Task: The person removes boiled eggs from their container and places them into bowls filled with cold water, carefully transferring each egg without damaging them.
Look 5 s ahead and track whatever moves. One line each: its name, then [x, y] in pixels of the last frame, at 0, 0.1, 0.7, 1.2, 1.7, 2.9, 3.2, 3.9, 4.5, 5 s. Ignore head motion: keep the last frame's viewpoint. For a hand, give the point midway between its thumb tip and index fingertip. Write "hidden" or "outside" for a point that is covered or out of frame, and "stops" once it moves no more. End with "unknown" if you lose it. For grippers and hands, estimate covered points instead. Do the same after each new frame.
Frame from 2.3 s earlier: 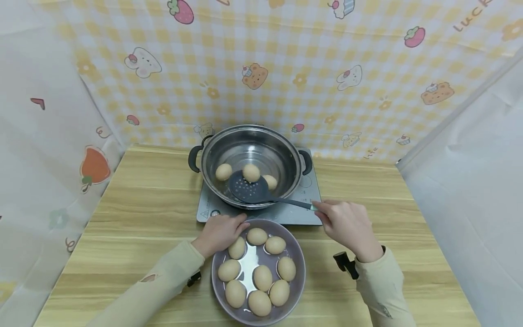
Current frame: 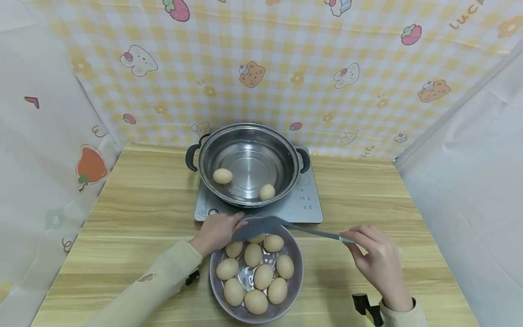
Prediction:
gray slotted spoon with mint handle: [301, 229] [298, 213] [297, 181] [292, 189] [286, 193] [293, 200] [301, 207] [307, 246] [298, 249] [299, 255]
light brown boiled egg: [267, 192] [267, 192] [267, 192] [259, 195] [253, 195] [250, 187] [256, 192] [259, 244] [252, 260] [250, 267]
right hand: [340, 239] [342, 230] [333, 189] [323, 198] [314, 202] [330, 211] [342, 221] [347, 261] [333, 263] [335, 253]

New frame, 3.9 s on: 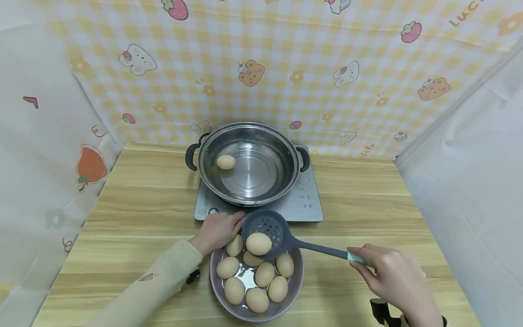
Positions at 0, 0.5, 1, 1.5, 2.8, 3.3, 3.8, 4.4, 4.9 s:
gray slotted spoon with mint handle: [306, 245] [298, 248] [299, 254] [293, 207] [268, 186] [273, 194] [275, 195] [292, 194] [315, 214]
light brown boiled egg: [259, 243] [252, 259] [250, 266] [249, 272] stops
light brown boiled egg: [226, 162] [226, 162] [226, 162] [226, 162] [227, 189] [230, 188] [231, 187] [245, 180] [266, 204]
right hand: [347, 260] [333, 261] [334, 251] [330, 217] [295, 194] [300, 204] [300, 205] [320, 206] [353, 234]

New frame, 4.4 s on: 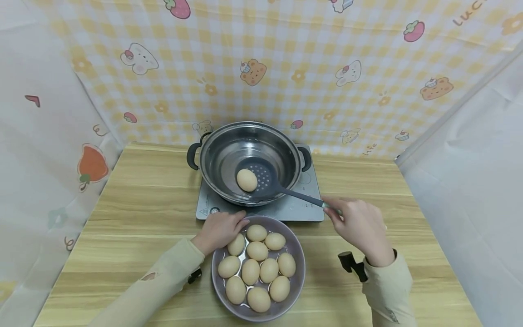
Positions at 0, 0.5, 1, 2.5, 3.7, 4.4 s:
gray slotted spoon with mint handle: [293, 193] [316, 214] [329, 239] [324, 240] [334, 183] hidden
light brown boiled egg: [247, 180] [267, 204] [279, 236] [277, 253] stops
right hand: [322, 206] [355, 234] [371, 261] [360, 256] [341, 204] unknown

